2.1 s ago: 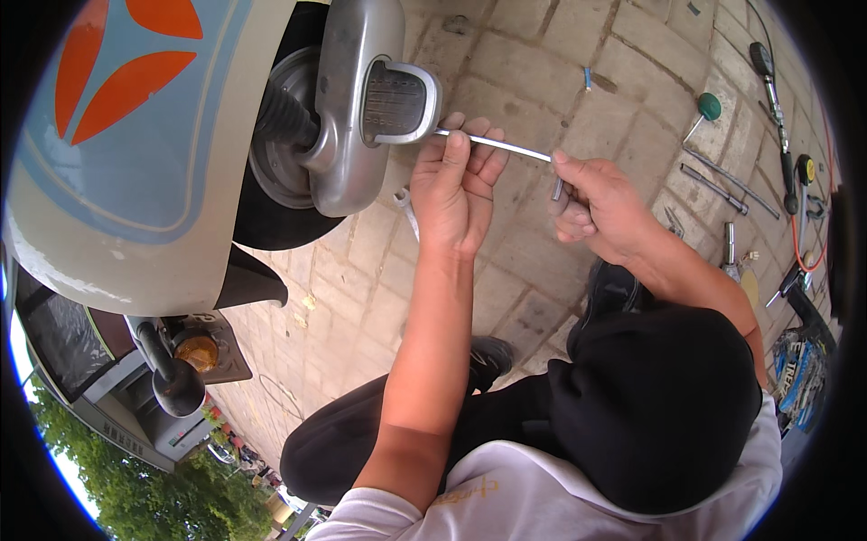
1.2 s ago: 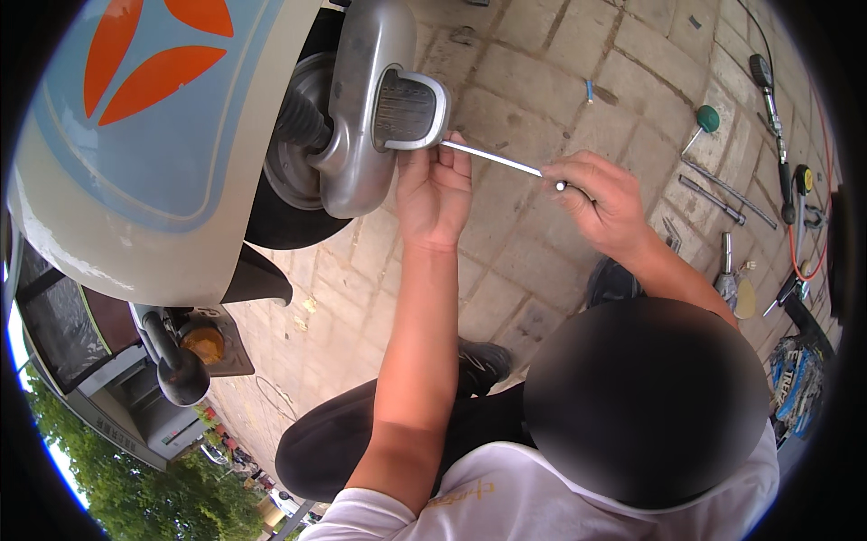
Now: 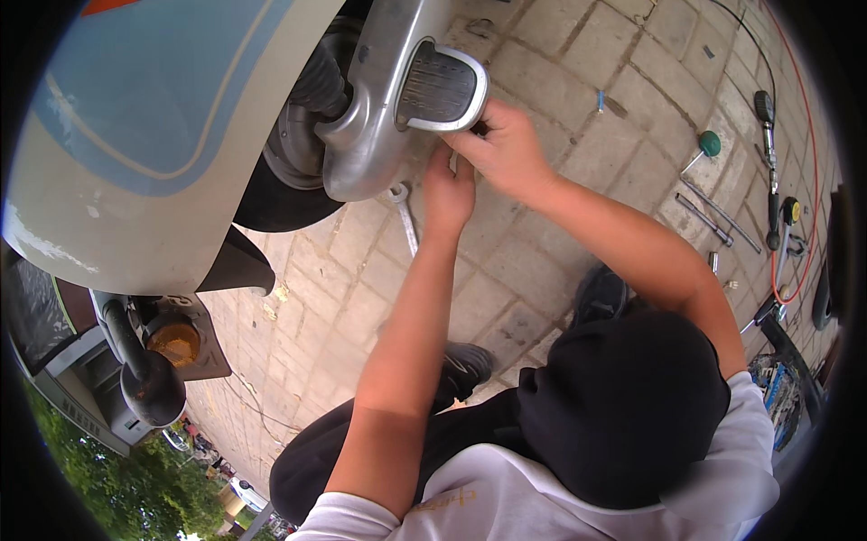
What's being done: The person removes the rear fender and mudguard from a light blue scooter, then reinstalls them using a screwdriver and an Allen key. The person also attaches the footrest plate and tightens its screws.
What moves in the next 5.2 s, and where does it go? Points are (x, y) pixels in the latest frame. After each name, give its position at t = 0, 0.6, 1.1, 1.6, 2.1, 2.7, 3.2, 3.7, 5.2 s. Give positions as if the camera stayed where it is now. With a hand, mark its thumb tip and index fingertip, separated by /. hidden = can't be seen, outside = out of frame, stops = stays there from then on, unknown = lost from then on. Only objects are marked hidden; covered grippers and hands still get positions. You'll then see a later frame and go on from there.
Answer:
silver L-shaped Allen key: (454, 158) (449, 153) (449, 164) hidden hidden hidden hidden (415, 196) (455, 181)
left hand: (467, 151)/(458, 136) (461, 138)/(457, 125) (460, 173)/(463, 167) (454, 139)/(454, 130) (475, 132)/(473, 121) (478, 126)/(476, 113) (468, 144)/(463, 139) (426, 240)/(411, 242) (466, 188)/(456, 199)
right hand: (443, 130)/(440, 121) (441, 130)/(437, 119) (453, 122)/(450, 130) (439, 138)/(434, 126) (448, 137)/(432, 122) (446, 133)/(441, 115) (446, 139)/(447, 125) (433, 147)/(432, 145) (443, 138)/(437, 138)

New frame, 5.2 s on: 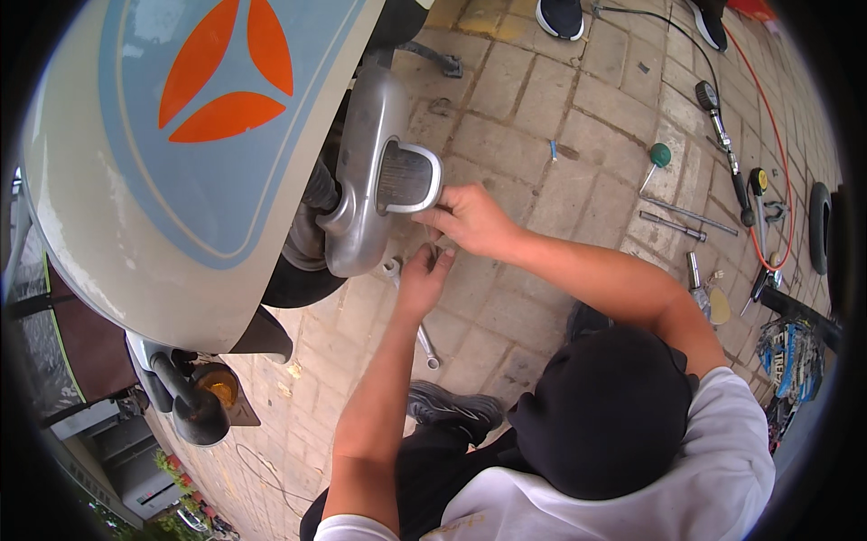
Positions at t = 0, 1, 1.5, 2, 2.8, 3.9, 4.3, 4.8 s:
silver L-shaped Allen key: (436, 249) (419, 237) (409, 230) (435, 230) (430, 226) (439, 251) hidden hidden
left hand: (448, 253)/(441, 265) (463, 232)/(434, 203) (421, 220)/(410, 195) (393, 215)/(403, 190) (390, 217)/(405, 190) (452, 245)/(448, 247) (452, 195)/(440, 177) (443, 203)/(436, 182)
right hand: (419, 214)/(414, 215) (427, 210)/(417, 201) (429, 208)/(419, 196) (432, 214)/(421, 206) (428, 206)/(419, 203) (426, 214)/(425, 214) (434, 185)/(419, 172) (429, 179)/(417, 158)

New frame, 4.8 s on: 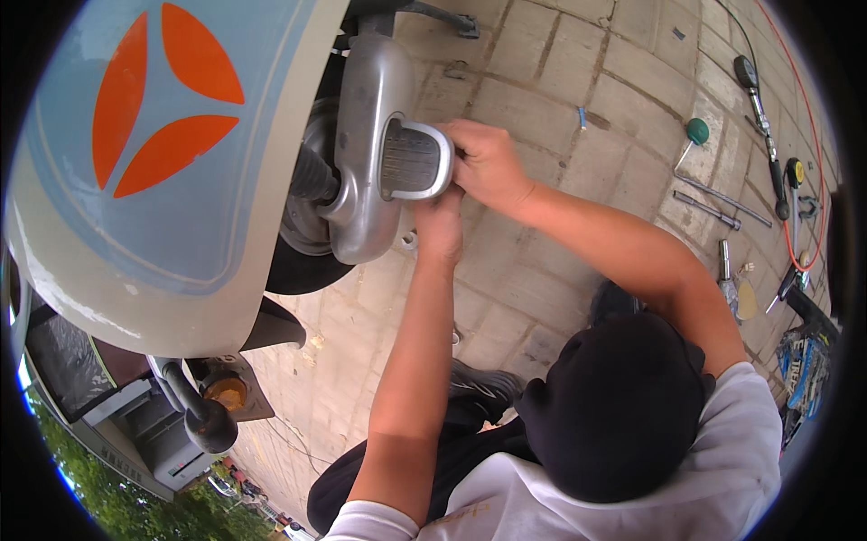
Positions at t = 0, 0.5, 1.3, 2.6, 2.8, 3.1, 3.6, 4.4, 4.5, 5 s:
silver L-shaped Allen key: hidden hidden hidden (482, 167) (485, 165) (474, 198) (477, 188) (471, 183) stops
left hand: (461, 177)/(453, 154) (465, 178)/(452, 162) (479, 148)/(473, 137) (497, 165)/(477, 147) (505, 165)/(487, 147) (486, 213)/(468, 214) (483, 195)/(480, 204) (506, 149)/(491, 128) (506, 145)/(494, 128) (483, 185)/(472, 193)
right hand: (443, 153)/(428, 132) (467, 134)/(456, 121) (458, 134)/(444, 119) (488, 119)/(476, 114) (485, 121)/(474, 114) (482, 135)/(468, 123) (484, 128)/(470, 118) (484, 125)/(471, 118) (482, 129)/(468, 120) (463, 146)/(459, 147)

